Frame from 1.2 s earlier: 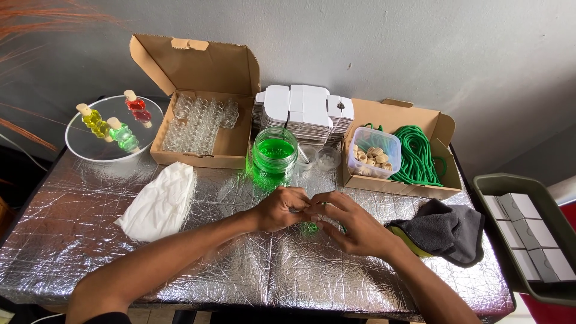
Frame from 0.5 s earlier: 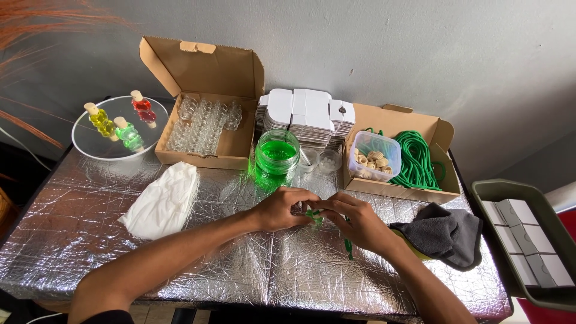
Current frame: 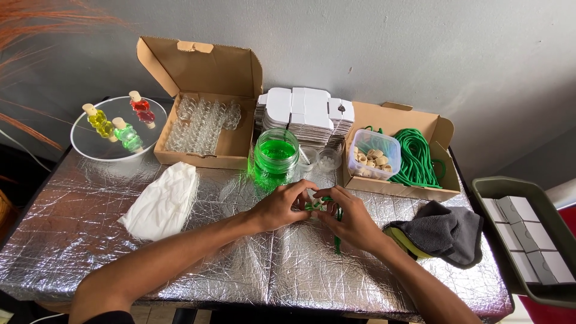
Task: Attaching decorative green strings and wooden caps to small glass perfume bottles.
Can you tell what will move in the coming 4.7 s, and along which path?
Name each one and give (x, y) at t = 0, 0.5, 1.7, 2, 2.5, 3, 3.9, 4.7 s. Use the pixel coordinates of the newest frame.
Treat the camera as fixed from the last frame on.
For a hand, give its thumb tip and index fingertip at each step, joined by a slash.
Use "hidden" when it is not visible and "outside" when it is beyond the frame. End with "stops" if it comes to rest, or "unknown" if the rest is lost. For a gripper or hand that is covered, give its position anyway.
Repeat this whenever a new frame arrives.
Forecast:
small green perfume bottle with wooden cap: (314, 206) (320, 199) (321, 191) stops
short green string: (337, 232) (329, 218) (343, 186) (337, 195) (344, 184) stops
left hand: (312, 214)/(318, 191) (310, 212)/(313, 193) (310, 214)/(307, 212) stops
right hand: (318, 216)/(314, 197) (327, 203)/(332, 204) (352, 182)/(340, 177) (338, 188)/(335, 174) (341, 200)/(344, 201) (338, 200)/(349, 207) (346, 193)/(355, 203) (346, 149)/(351, 143)

